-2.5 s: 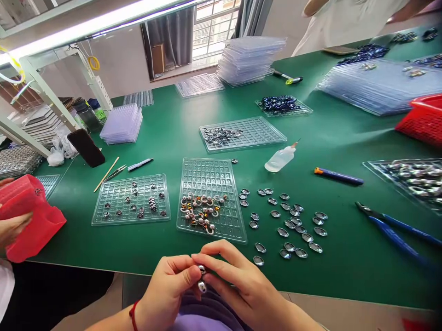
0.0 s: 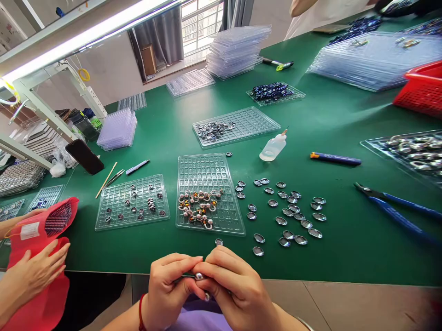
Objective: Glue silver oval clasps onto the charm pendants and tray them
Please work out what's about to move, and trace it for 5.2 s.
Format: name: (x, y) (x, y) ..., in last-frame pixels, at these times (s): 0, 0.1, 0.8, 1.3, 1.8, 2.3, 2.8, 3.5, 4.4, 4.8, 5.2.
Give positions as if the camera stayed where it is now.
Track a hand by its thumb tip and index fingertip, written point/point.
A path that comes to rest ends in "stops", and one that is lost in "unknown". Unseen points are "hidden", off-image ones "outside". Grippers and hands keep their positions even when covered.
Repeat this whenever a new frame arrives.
silver charm pendant with oval clasp: (202, 282) (202, 282) (200, 281) (201, 279) (207, 298) (205, 290) (206, 290) (204, 288) (205, 292) (204, 289) (205, 287)
left hand: (203, 280)/(207, 261) (202, 282)/(207, 260) (201, 285)/(205, 259) (204, 290)/(207, 265) (208, 292)/(216, 299) (204, 281)/(211, 287) (206, 280)/(208, 278) (205, 279)/(208, 277) (205, 286)/(211, 286) (204, 281)/(208, 283) (206, 279)/(207, 280)
right hand: (205, 275)/(193, 278) (205, 274)/(193, 278) (202, 272)/(193, 279) (205, 272)/(195, 277) (206, 284)/(210, 298) (211, 277)/(214, 295) (212, 272)/(222, 295) (212, 273)/(222, 294) (211, 278)/(207, 281) (211, 273)/(214, 288) (215, 272)/(218, 292)

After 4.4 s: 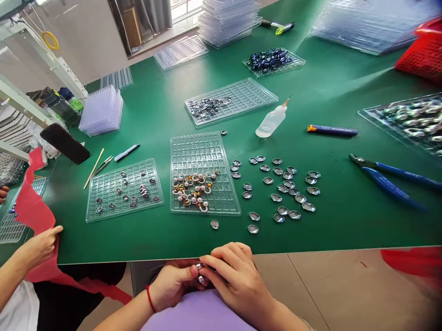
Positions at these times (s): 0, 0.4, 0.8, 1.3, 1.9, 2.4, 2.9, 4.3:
right hand: (206, 261)/(203, 264) (206, 256)/(210, 269) (210, 254)/(213, 272) stops

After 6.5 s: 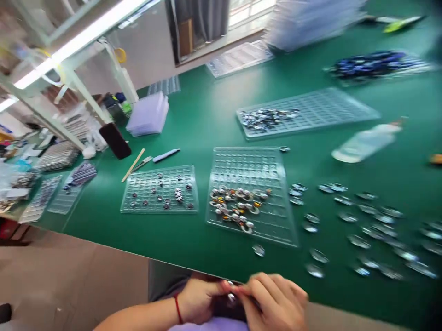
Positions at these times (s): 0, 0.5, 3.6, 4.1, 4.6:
left hand: (234, 287)/(238, 283) (234, 279)/(235, 281) (189, 232)/(196, 226) (236, 199)/(234, 193) (223, 178)/(222, 180)

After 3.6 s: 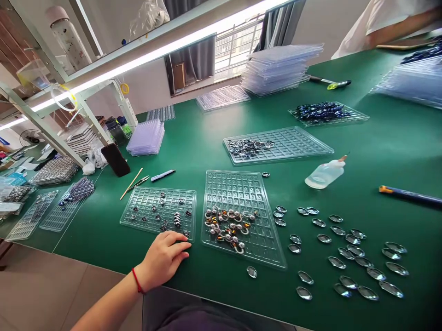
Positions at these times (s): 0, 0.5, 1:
left hand: (186, 252)/(192, 247) (229, 219)/(227, 214) (216, 199)/(215, 201)

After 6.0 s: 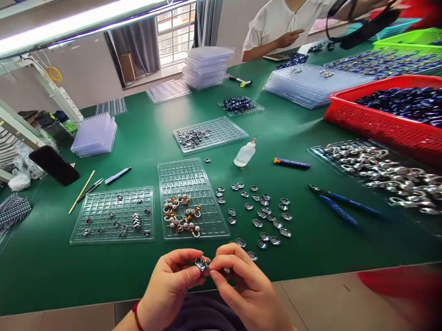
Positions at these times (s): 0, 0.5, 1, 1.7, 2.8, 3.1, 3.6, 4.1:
silver and gold charm pendant: (215, 270) (221, 270) (214, 275) (205, 282) (215, 302) (208, 291) (203, 289) (212, 290)
silver oval clasp: (201, 265) (194, 265) (170, 263) (194, 279) (198, 299) (200, 289) (197, 284) (199, 287)
left hand: (204, 272)/(199, 254) (192, 267)/(190, 252) (170, 265)/(170, 254) (197, 287)/(195, 272) (204, 306)/(195, 294) (205, 297)/(198, 287) (200, 294)/(195, 275) (203, 299)/(197, 284)

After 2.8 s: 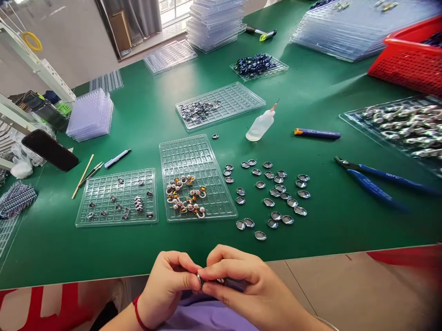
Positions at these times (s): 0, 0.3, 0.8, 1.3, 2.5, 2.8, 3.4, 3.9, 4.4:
silver and gold charm pendant: (217, 280) (210, 271) (205, 269) (214, 270) (207, 267) (203, 277) (199, 277) (209, 265) (219, 266)
silver oval clasp: (200, 279) (201, 269) (199, 264) (201, 267) (193, 263) (194, 263) (195, 264) (205, 257) (214, 257)
left hand: (206, 286)/(196, 273) (207, 277)/(200, 266) (202, 273)/(197, 256) (205, 278)/(199, 264) (193, 264)/(193, 256) (197, 268)/(194, 260) (199, 270)/(196, 262) (208, 262)/(207, 254) (224, 260)/(219, 254)
right hand: (202, 284)/(197, 284) (206, 274)/(199, 272) (212, 267)/(198, 266) (204, 265)/(207, 274) (197, 275)/(196, 263) (211, 268)/(200, 275) (209, 271)/(198, 275) (217, 265)/(211, 264) (244, 254)/(248, 260)

